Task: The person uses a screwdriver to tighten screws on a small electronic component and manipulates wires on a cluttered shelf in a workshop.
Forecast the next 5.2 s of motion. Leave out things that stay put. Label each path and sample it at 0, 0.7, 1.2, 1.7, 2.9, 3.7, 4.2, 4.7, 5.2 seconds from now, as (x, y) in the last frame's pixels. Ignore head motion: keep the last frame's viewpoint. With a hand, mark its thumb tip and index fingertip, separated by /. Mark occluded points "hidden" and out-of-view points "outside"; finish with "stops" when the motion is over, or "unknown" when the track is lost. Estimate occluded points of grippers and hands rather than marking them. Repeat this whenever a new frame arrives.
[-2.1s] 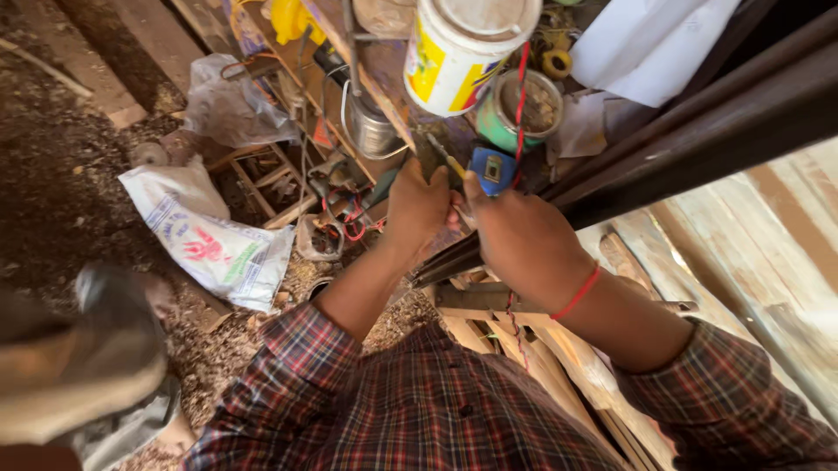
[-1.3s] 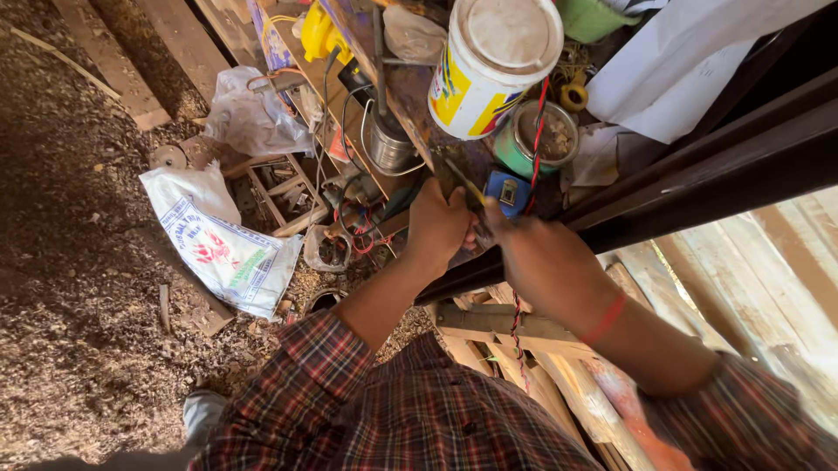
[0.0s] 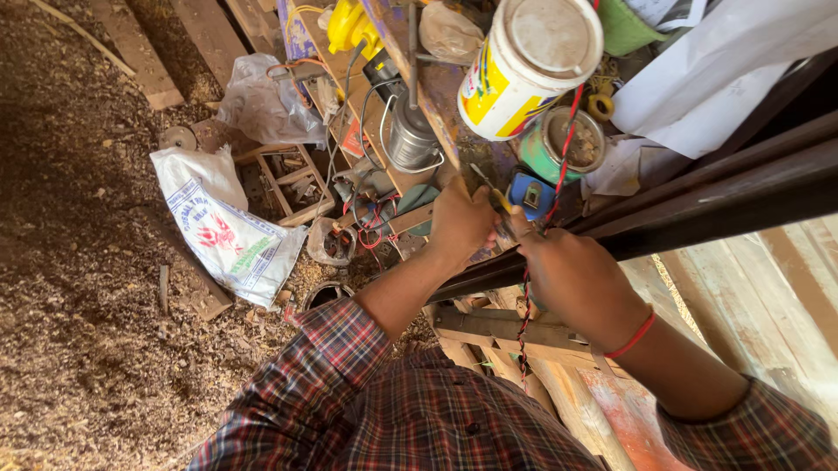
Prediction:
yellow-shafted screwdriver-like tool with dark handle: (503, 201) (499, 183) (500, 188) (491, 177) (500, 187) (497, 184) (502, 191) (504, 202) (506, 197)
right hand: (533, 255)/(518, 210) (538, 241)/(518, 189) (532, 245)/(518, 195) (530, 237)/(512, 190) (532, 243)/(517, 195) (526, 250)/(517, 194) (526, 245)/(516, 199) stops

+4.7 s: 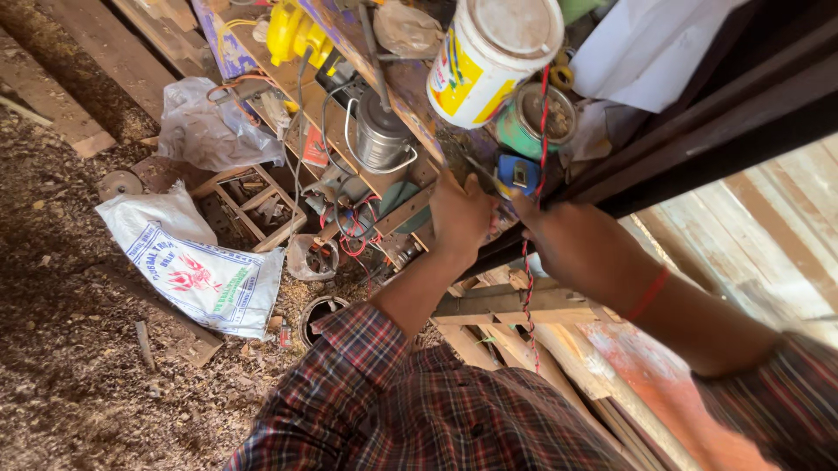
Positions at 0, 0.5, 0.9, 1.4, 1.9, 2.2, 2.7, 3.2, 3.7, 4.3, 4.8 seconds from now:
yellow-shafted screwdriver-like tool with dark handle: (503, 190) (504, 185) (506, 187) (506, 186) (493, 167) (508, 185) (498, 173) (486, 151) (492, 166) (500, 173) (485, 160)
right hand: (541, 233)/(519, 188) (538, 228)/(518, 188) (540, 233)/(519, 188) (549, 237)/(526, 184) (534, 217)/(512, 170) (546, 228)/(519, 179) (541, 222)/(515, 171) (523, 205)/(503, 155) (532, 213)/(507, 165) (546, 220)/(510, 168) (532, 213)/(504, 162)

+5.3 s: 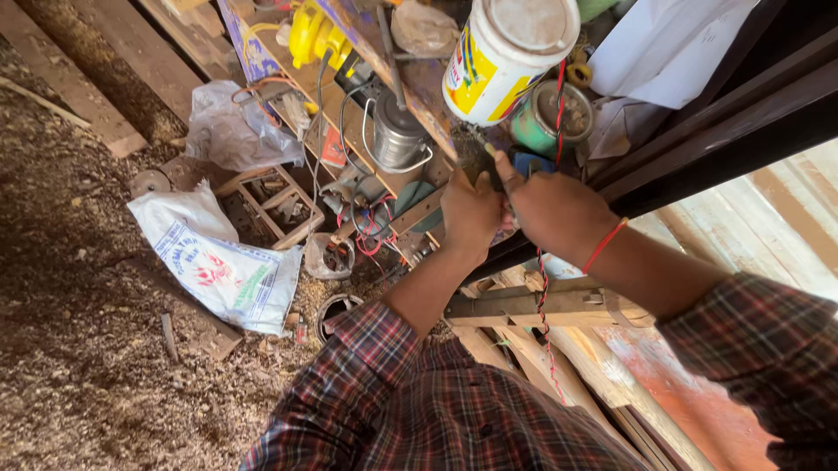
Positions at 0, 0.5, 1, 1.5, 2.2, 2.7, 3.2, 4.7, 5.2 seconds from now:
yellow-shafted screwdriver-like tool with dark handle: (491, 150) (493, 161) (500, 159) (503, 171) (506, 169) (521, 191) (538, 207) (521, 180) (518, 188)
left hand: (490, 172)/(490, 180) (492, 164)/(483, 173) (492, 170)/(491, 182) (489, 168)/(489, 178) (485, 176)/(488, 181) (454, 156)/(449, 175) (478, 163)/(468, 177) (471, 166)/(462, 193) (473, 166)/(464, 199)
right hand: (530, 203)/(509, 153) (530, 214)/(511, 159) (539, 209)/(513, 160) (541, 221)/(518, 169) (541, 217)/(520, 166) (540, 231)/(529, 194) (556, 247)/(546, 212) (539, 216)/(535, 205) (540, 229)/(526, 198)

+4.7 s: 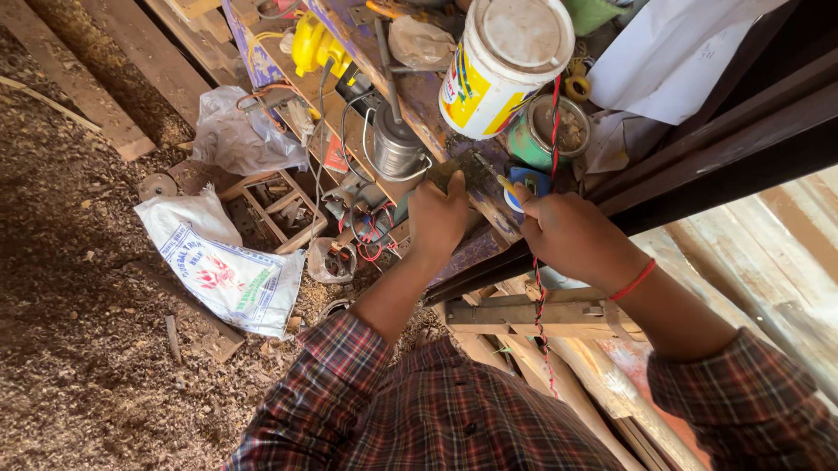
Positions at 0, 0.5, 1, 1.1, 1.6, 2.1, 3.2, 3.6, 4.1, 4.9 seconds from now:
yellow-shafted screwdriver-like tool with dark handle: (509, 187) (506, 195) (502, 187) (505, 204) (519, 201) (512, 216) (465, 257) (473, 288) (529, 252) (532, 225)
flat dark metal plate: (458, 171) (459, 174) (458, 174) (455, 174) (468, 177) (444, 209) (380, 222) (391, 228) (471, 199) (477, 207)
left hand: (462, 173)/(454, 200) (463, 173)/(455, 205) (460, 174)/(463, 180) (462, 171)/(467, 186) (452, 182)/(470, 220) (434, 206)/(446, 254) (360, 247)/(391, 284) (388, 246)/(395, 297) (476, 214)/(498, 236) (478, 187)/(483, 213)
right hand: (526, 223)/(524, 212) (528, 236)/(515, 205) (515, 218)/(508, 193) (514, 234)/(510, 197) (523, 245)/(523, 201) (518, 262)/(521, 214) (479, 302)/(466, 275) (499, 322)/(481, 320) (535, 288)/(535, 239) (556, 265)/(539, 230)

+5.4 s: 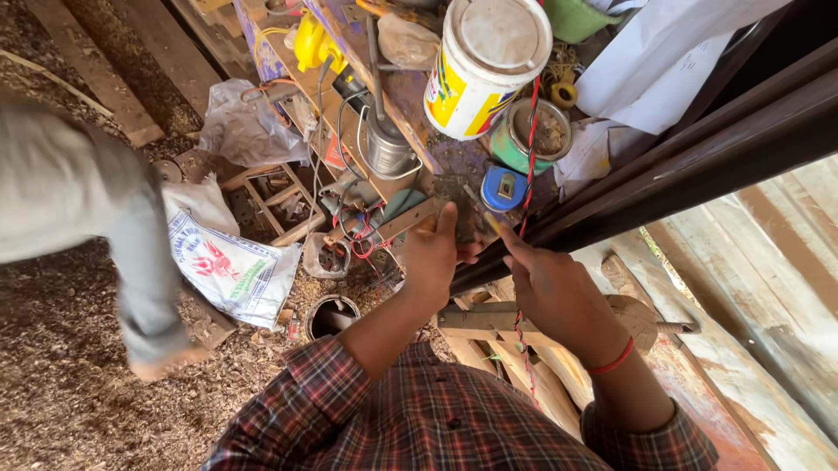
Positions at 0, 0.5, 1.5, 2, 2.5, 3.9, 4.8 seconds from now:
yellow-shafted screwdriver-like tool with dark handle: (495, 224) (489, 221) (491, 208) (486, 205) (459, 184) (469, 201) (469, 209)
flat dark metal plate: (453, 205) (454, 200) (459, 194) (451, 189) (446, 194) stops
left hand: (450, 205)/(462, 221) (466, 201)/(474, 225) (472, 196)/(481, 220) (464, 192)/(470, 212) (463, 206)/(468, 226) stops
right hand: (508, 262)/(501, 222) (507, 256)/(494, 219) (507, 240)/(512, 243) (505, 248)/(500, 238) (482, 222)/(473, 204) (485, 234)/(491, 234) (488, 246)/(473, 216)

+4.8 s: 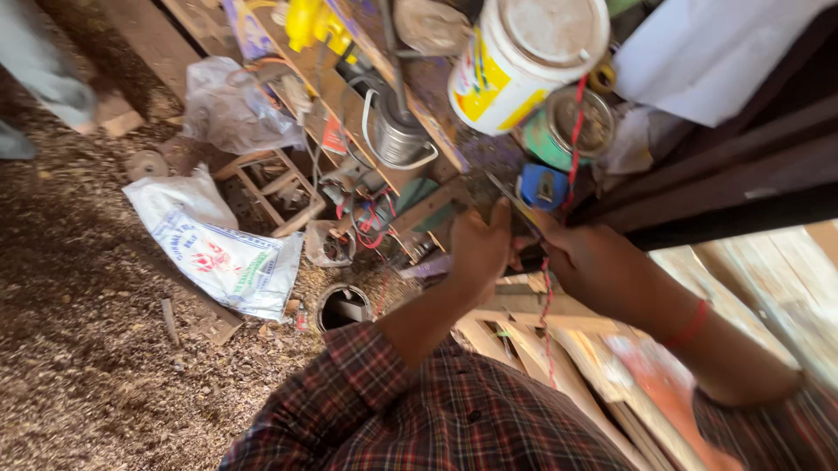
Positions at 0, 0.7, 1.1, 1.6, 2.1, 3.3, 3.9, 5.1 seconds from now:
yellow-shafted screwdriver-like tool with dark handle: (525, 211) (531, 213) (530, 211) (523, 207) (523, 203) (524, 206) (538, 213) (536, 242)
flat dark metal plate: (487, 194) (488, 191) (489, 191) (484, 193) (486, 189) (487, 190) (496, 196) (486, 274)
left hand: (507, 200)/(514, 225) (509, 198)/(515, 222) (509, 196)/(516, 225) (504, 198)/(515, 222) (506, 195)/(514, 226) (506, 197)/(515, 224) (514, 200)/(513, 225) (401, 243)/(390, 210)
right hand: (548, 251)/(529, 217) (561, 255)/(534, 208) (559, 258)/(539, 214) (553, 250)/(532, 214) (546, 248)/(546, 238) (550, 250)/(532, 210) (560, 254)/(553, 237) (520, 290)/(517, 285)

